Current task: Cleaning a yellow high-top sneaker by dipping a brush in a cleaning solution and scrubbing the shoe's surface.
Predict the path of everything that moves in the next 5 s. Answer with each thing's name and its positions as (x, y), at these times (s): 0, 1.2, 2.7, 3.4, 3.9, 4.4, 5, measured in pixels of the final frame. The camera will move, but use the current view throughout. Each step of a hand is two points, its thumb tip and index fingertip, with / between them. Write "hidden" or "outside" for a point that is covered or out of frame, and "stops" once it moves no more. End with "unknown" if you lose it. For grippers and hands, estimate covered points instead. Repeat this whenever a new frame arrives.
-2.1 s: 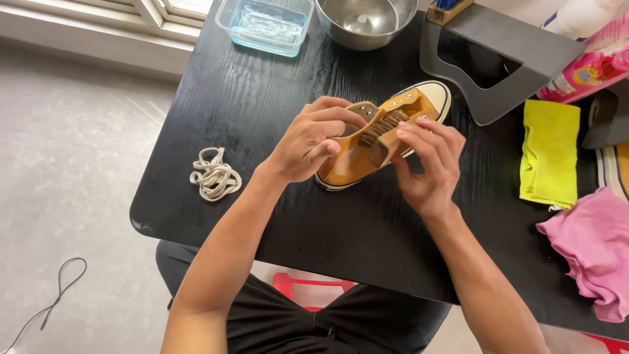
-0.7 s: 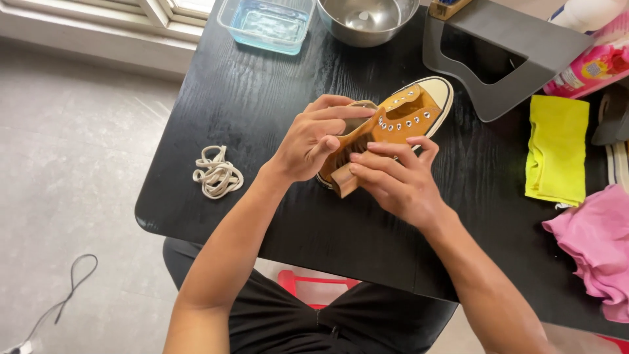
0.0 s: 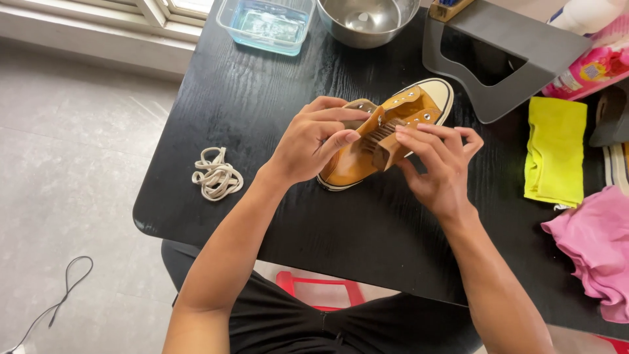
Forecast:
wooden shoe brush: (393, 146) (365, 171) (364, 167) (379, 155) (372, 161) (363, 170) (376, 156)
left hand: (359, 132)/(336, 151) (355, 131)/(336, 151) (343, 142)/(331, 151) (341, 138)/(327, 149) (339, 136)/(327, 149) (337, 138)/(326, 148) (327, 146)/(331, 153)
right hand: (393, 154)/(393, 137) (368, 180)/(365, 163) (370, 167)/(368, 160) (386, 158)/(390, 146) (373, 169)/(382, 150) (365, 176)/(372, 159) (377, 164)/(387, 150)

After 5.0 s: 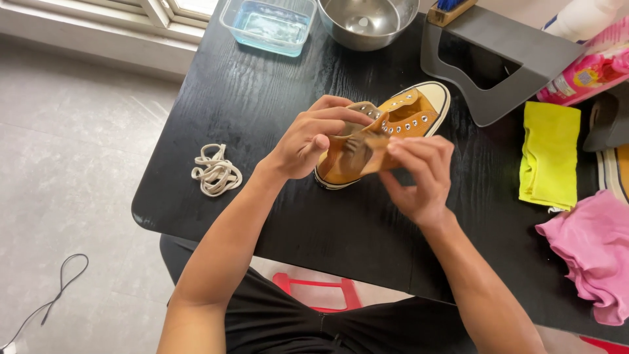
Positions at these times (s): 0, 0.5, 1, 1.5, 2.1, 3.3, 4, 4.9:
wooden shoe brush: (374, 154) (352, 169) (400, 134) (375, 159) (358, 166) (387, 153) (358, 190) (360, 175)
left hand: (325, 141)/(330, 150) (319, 148)/(326, 147) (322, 150)/(331, 149) (324, 151)/(332, 150) (325, 151)/(328, 147) (340, 138)/(334, 154) (350, 129)/(331, 151) (351, 130)/(332, 150)
right hand: (374, 163)/(384, 148) (359, 175)/(357, 168) (395, 144)/(414, 126) (376, 165)/(383, 149) (363, 171)/(364, 161) (387, 160)/(392, 145) (368, 192)/(357, 185) (363, 185)/(363, 164)

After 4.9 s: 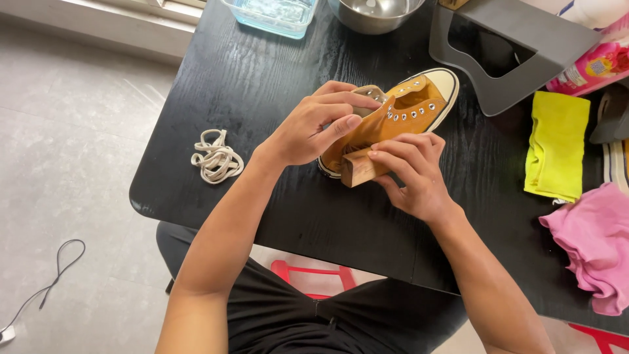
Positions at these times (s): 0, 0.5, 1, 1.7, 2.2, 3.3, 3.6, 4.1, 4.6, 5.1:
wooden shoe brush: (366, 164) (347, 184) (385, 151) (403, 132) (367, 161) (351, 179) (417, 131) (385, 159) (369, 172) (379, 160)
right hand: (368, 175)/(369, 153) (360, 185)/(351, 174) (394, 154)/(388, 140) (385, 153)/(404, 115) (347, 188)/(366, 159) (342, 199)/(347, 174) (395, 149)/(415, 120) (369, 183)/(379, 148) (354, 195)/(362, 160) (360, 188)/(373, 151)

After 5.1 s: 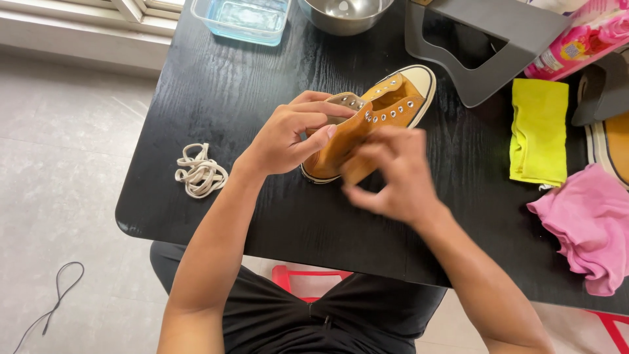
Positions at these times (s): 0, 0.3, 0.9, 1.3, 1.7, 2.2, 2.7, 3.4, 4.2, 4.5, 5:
wooden shoe brush: (362, 161) (416, 124) (409, 129) (338, 170) (340, 171) (330, 180) (334, 178) (365, 161) (423, 119) (365, 157) (372, 155)
right hand: (346, 190)/(354, 153) (393, 146)/(411, 117) (390, 147)/(409, 116) (327, 192)/(334, 166) (330, 191)/(334, 169) (322, 197)/(319, 174) (324, 195)/(320, 170) (349, 186)/(351, 154) (398, 138)/(408, 110) (349, 180)/(351, 149) (356, 178)/(360, 148)

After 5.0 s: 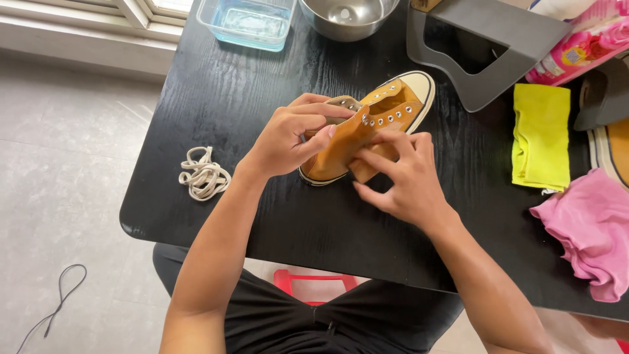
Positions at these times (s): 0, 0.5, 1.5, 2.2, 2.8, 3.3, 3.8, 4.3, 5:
wooden shoe brush: (374, 158) (361, 163) (382, 141) (404, 132) (409, 131) (426, 120) (435, 118) (411, 128) (373, 156)
right hand: (357, 182)/(361, 152) (345, 189)/(347, 161) (358, 167)/(360, 141) (377, 155)/(388, 127) (384, 155)/(393, 126) (394, 145)/(407, 115) (406, 139)/(417, 109) (385, 155)/(393, 124) (358, 183)/(355, 155)

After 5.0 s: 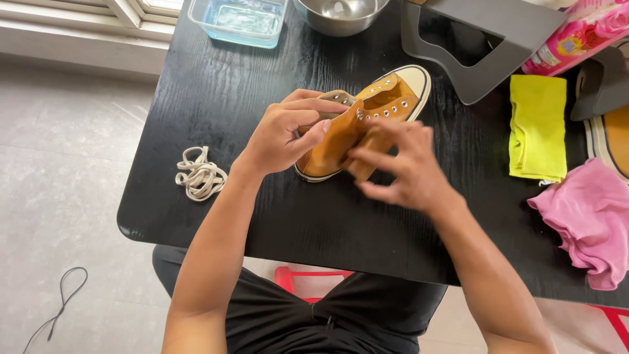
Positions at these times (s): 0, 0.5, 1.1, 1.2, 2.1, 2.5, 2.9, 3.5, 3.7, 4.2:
wooden shoe brush: (371, 152) (417, 118) (418, 116) (429, 112) (411, 124) (417, 121) (410, 126) (435, 116) (418, 126) (396, 124)
right hand: (356, 180)/(352, 152) (397, 141)/(403, 112) (397, 140)/(400, 113) (402, 135)/(408, 107) (394, 152)/(392, 122) (399, 148)/(397, 120) (398, 153)/(395, 124) (413, 144)/(413, 115) (400, 151)/(399, 121) (374, 154)/(382, 122)

